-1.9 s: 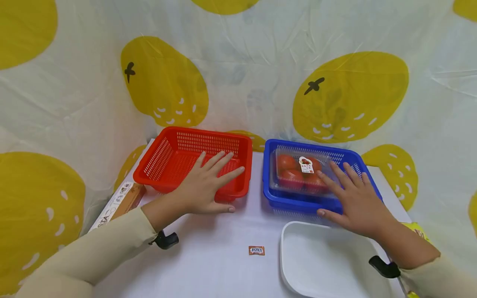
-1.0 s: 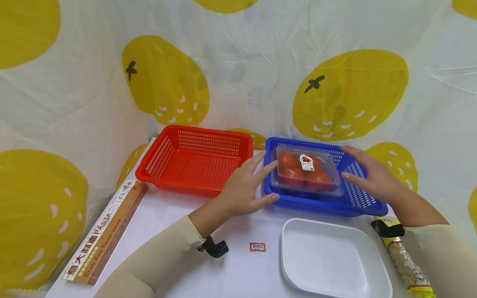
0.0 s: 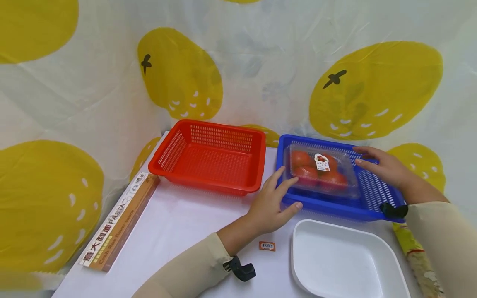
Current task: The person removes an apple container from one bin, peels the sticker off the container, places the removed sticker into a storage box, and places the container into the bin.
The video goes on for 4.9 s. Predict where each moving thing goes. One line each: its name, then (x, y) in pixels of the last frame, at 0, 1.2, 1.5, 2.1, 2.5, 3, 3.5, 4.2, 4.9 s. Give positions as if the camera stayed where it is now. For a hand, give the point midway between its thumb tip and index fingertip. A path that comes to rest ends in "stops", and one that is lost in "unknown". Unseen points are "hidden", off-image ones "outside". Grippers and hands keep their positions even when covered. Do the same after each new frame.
clear plastic container of red fruit: (320, 171) (320, 171) (321, 170) (322, 172) (324, 170) (336, 165) (351, 169) (341, 194) (298, 211)
white sticker with red fruit picture: (322, 162) (321, 163) (322, 162) (323, 164) (325, 162) (339, 154) (353, 156) (344, 181) (298, 197)
left hand: (305, 192) (296, 183) (296, 183) (296, 183) (296, 183) (296, 184) (301, 173) (305, 153) (272, 157)
right hand: (360, 156) (346, 158) (345, 158) (346, 155) (353, 154) (370, 149) (390, 147) (383, 171) (338, 184)

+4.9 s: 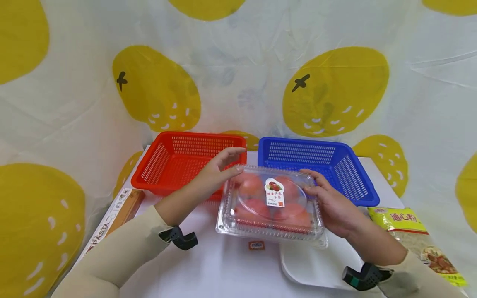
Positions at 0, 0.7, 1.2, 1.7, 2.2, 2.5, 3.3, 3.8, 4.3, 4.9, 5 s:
clear plastic container of red fruit: (271, 204) (220, 229) (192, 245) (185, 249) stops
white sticker with red fruit picture: (274, 193) (222, 217) (195, 235) (187, 240) (185, 240) (185, 241) (185, 243) (185, 242) (208, 244) (295, 237) (304, 242)
left hand: (250, 159) (200, 178) (173, 195) (162, 210) (167, 218) (170, 221) stops
right hand: (310, 177) (257, 201) (229, 219) (221, 225) (217, 217) (196, 228) (190, 236) (191, 233) (210, 227) (301, 223) (310, 227)

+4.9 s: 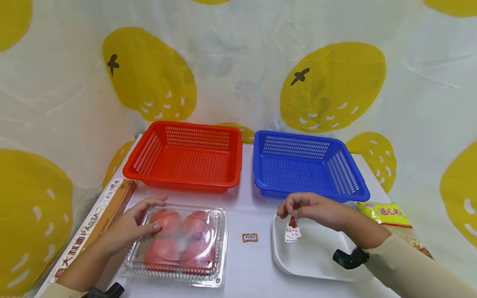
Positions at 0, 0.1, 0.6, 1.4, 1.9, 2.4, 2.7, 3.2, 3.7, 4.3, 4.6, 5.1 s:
white sticker with red fruit picture: (292, 230) (301, 235) (311, 248) (305, 249) stops
left hand: (166, 216) (167, 216) (166, 216) (167, 215) (167, 215) (160, 201) (150, 189) (134, 160) (135, 158) (140, 161) stops
right hand: (296, 217) (305, 221) (320, 237) (315, 242) (314, 235) (291, 225) (270, 220) (238, 215) (226, 215) (217, 217) stops

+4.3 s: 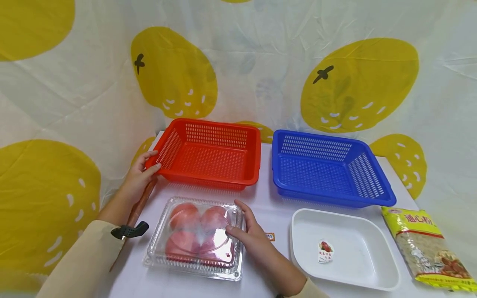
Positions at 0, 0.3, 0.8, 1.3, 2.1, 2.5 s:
clear plastic container of red fruit: (198, 235) (196, 236) (197, 237) (204, 228) (229, 176) (225, 148)
right hand: (235, 214) (233, 216) (232, 215) (244, 206) (272, 154) (264, 126)

